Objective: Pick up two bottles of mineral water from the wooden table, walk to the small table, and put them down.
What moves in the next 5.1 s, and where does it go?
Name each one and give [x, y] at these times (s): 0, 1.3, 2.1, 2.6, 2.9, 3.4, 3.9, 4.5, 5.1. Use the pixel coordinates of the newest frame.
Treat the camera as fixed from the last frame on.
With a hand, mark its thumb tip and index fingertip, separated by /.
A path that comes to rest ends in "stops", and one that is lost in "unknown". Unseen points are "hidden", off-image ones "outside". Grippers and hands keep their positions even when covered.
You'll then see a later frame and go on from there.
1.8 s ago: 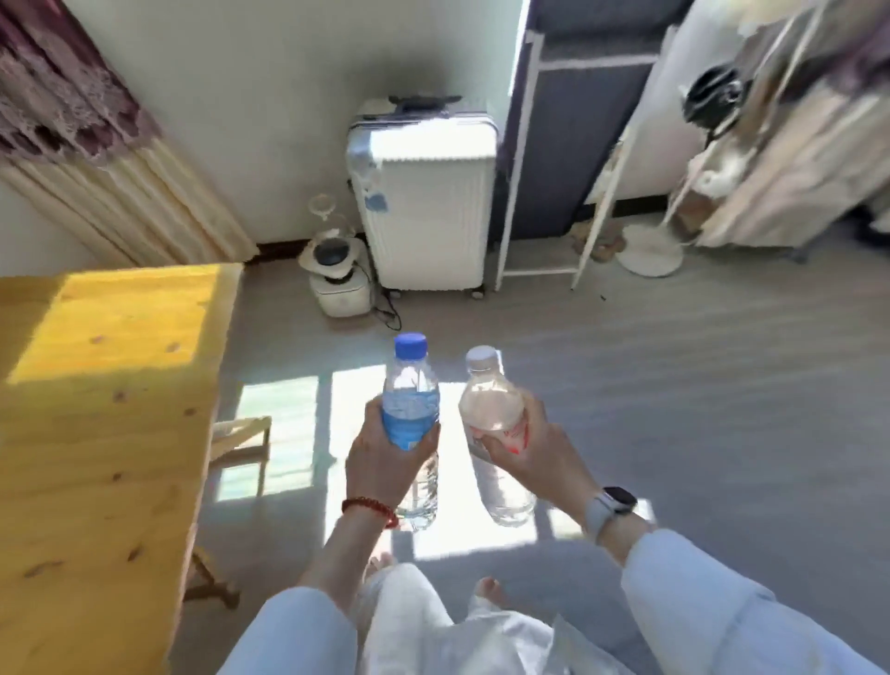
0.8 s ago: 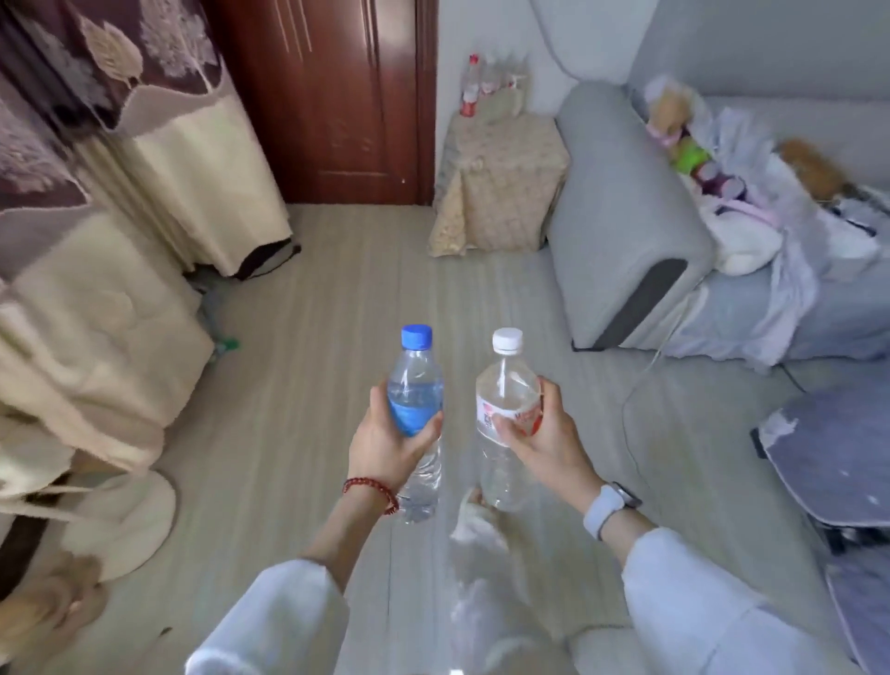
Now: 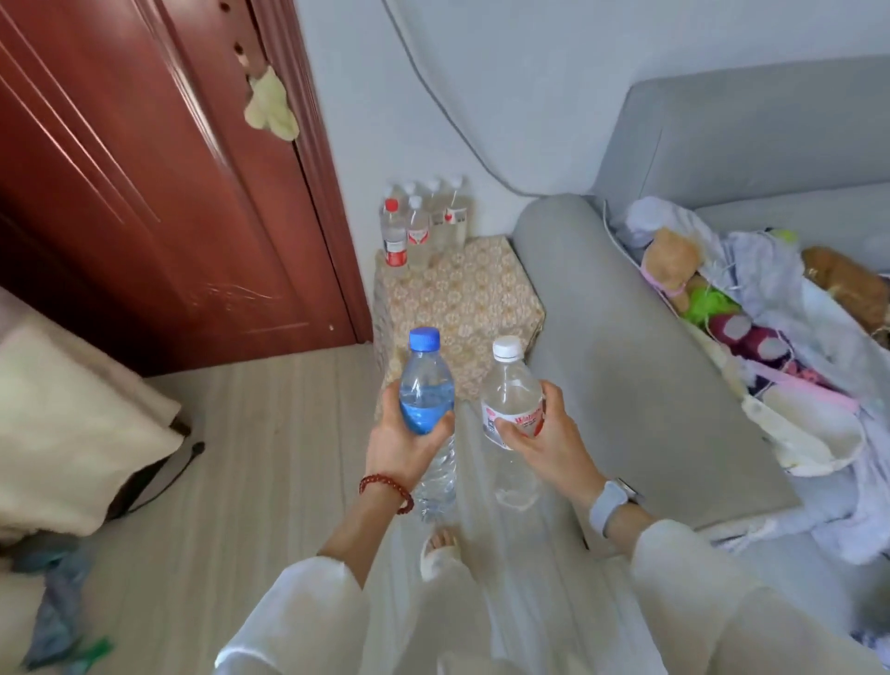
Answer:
small blue-capped water bottle: [428, 418] [450, 249] [447, 224] [442, 225] stops
white-capped water bottle with red label: [512, 420] [477, 247] [468, 222] stops
left hand: [452, 408]/[420, 388] [463, 243]/[440, 233] [447, 227]/[440, 211] [439, 223]/[436, 208] [440, 228]/[435, 205] [432, 212]/[421, 196] [282, 338]/[259, 344] outside unknown
right hand: [492, 415]/[521, 376] [471, 241]/[481, 229] [465, 209]/[466, 204] [461, 208]/[460, 201] [461, 207]/[462, 197] [454, 185]/[449, 180] [321, 313]/[315, 318] outside unknown

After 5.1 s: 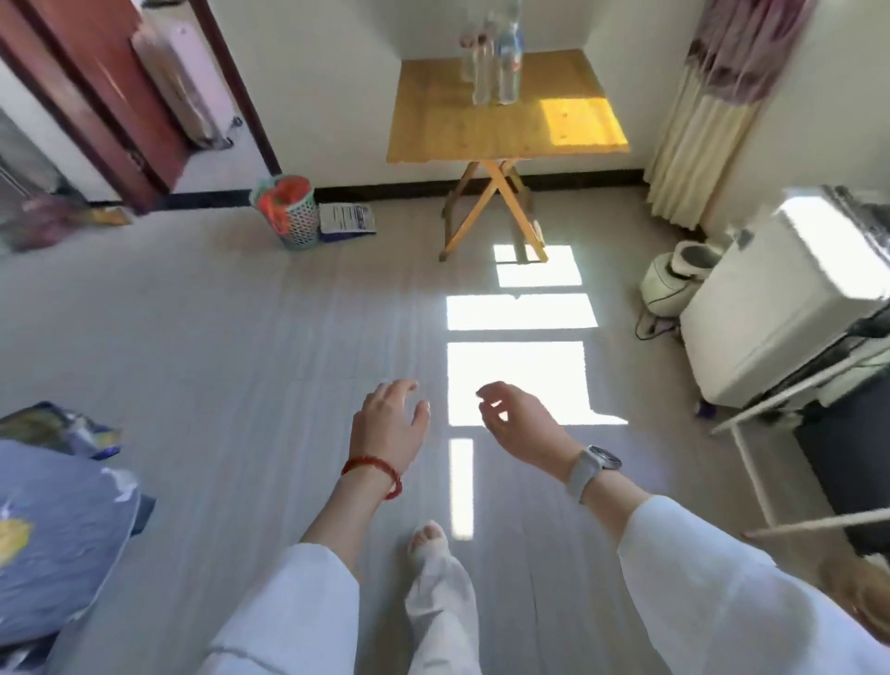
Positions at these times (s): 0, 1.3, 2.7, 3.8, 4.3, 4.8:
purple-capped water bottle: [483, 72] [483, 72] [512, 86] outside hidden hidden
white-capped water bottle with red-white label: [508, 71] [508, 71] [526, 107] outside outside hidden
left hand: [424, 402]/[415, 384] [470, 58]/[460, 51] [519, 66]/[523, 80] outside unknown
right hand: [485, 408]/[480, 397] [496, 56]/[508, 53] [519, 91]/[544, 95] outside unknown

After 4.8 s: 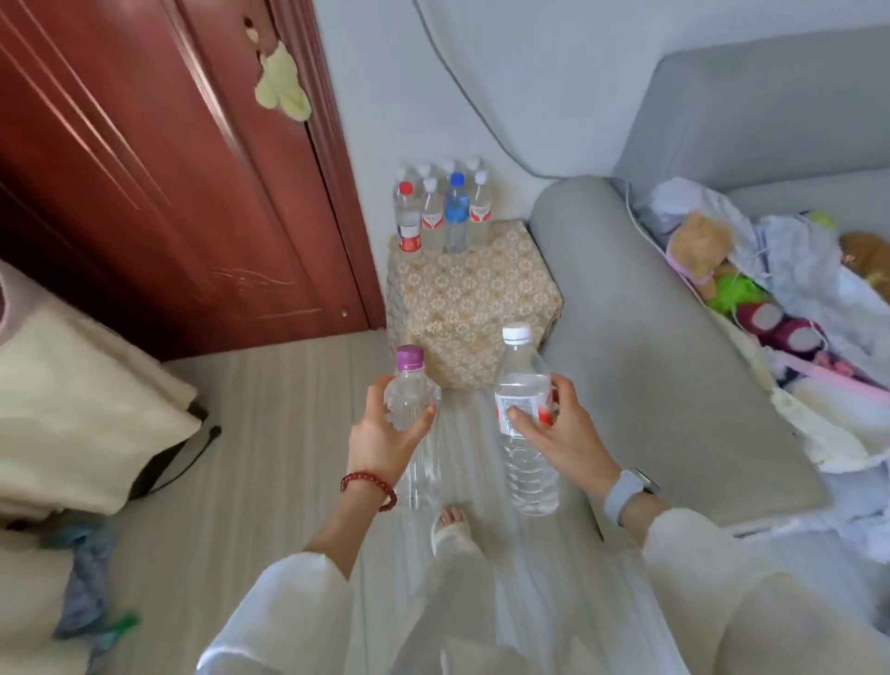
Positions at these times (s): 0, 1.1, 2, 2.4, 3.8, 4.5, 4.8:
purple-capped water bottle: [414, 426] [411, 228] stops
white-capped water bottle with red-white label: [526, 419] [438, 228] stops
left hand: [432, 405]/[396, 381] [416, 241]/[408, 224] [416, 241]/[404, 225] [415, 240]/[395, 224] unknown
right hand: [506, 410]/[533, 380] [435, 237]/[437, 217] [432, 233]/[441, 214] [439, 237]/[453, 228] unknown

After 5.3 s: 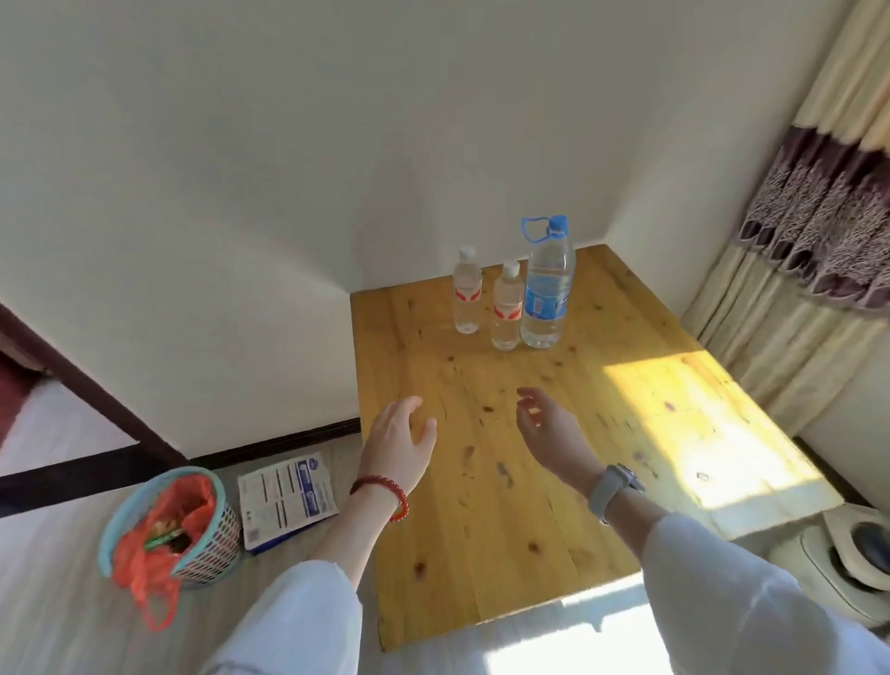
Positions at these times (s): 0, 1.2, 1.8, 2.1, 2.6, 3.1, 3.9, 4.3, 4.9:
white-capped water bottle with red label: [467, 291] [455, 310] [562, 511] outside hidden hidden hidden hidden hidden
white-capped water bottle with red label: [508, 306] [502, 319] [617, 593] outside hidden hidden hidden hidden hidden
left hand: [433, 412]/[421, 392] [468, 315]/[452, 293] [597, 512]/[585, 464] outside unknown
right hand: [519, 402]/[515, 386] [487, 315]/[517, 293] [625, 583]/[671, 547] outside unknown

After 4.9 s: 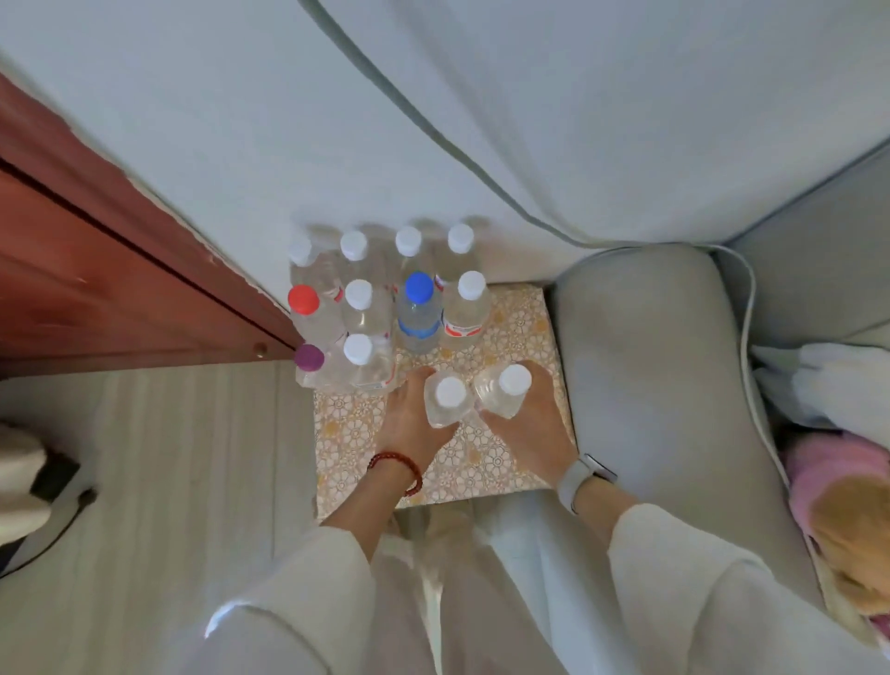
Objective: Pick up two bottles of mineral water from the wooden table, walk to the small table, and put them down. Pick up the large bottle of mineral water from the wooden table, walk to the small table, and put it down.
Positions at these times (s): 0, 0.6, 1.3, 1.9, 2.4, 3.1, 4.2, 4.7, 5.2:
white-capped water bottle with red label: [448, 398] [448, 387] [427, 355] [420, 357] stops
white-capped water bottle with red label: [502, 390] [497, 373] [473, 337] hidden hidden hidden hidden hidden hidden
left hand: [456, 423]/[434, 373] [456, 407]/[442, 373] [421, 386]/[417, 346] [341, 411]/[321, 372] outside unknown
right hand: [478, 410]/[504, 370] [494, 393]/[497, 361] [463, 347]/[479, 326] [395, 360]/[388, 340] outside unknown

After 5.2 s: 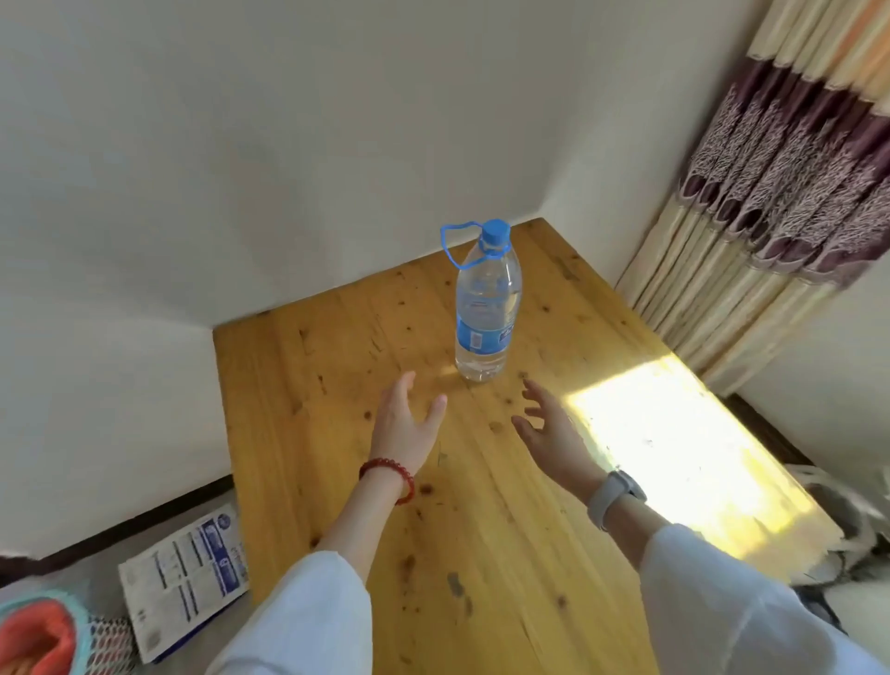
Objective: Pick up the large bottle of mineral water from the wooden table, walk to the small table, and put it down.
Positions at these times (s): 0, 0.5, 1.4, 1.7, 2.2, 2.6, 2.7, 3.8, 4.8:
large water bottle with blue handle: [487, 303] [497, 294] [309, 556] outside hidden hidden hidden hidden hidden
left hand: [440, 397]/[412, 372] [525, 317]/[487, 279] [310, 541]/[272, 524] outside unknown
right hand: [510, 418]/[522, 380] [495, 352]/[513, 303] [311, 602]/[308, 523] outside unknown

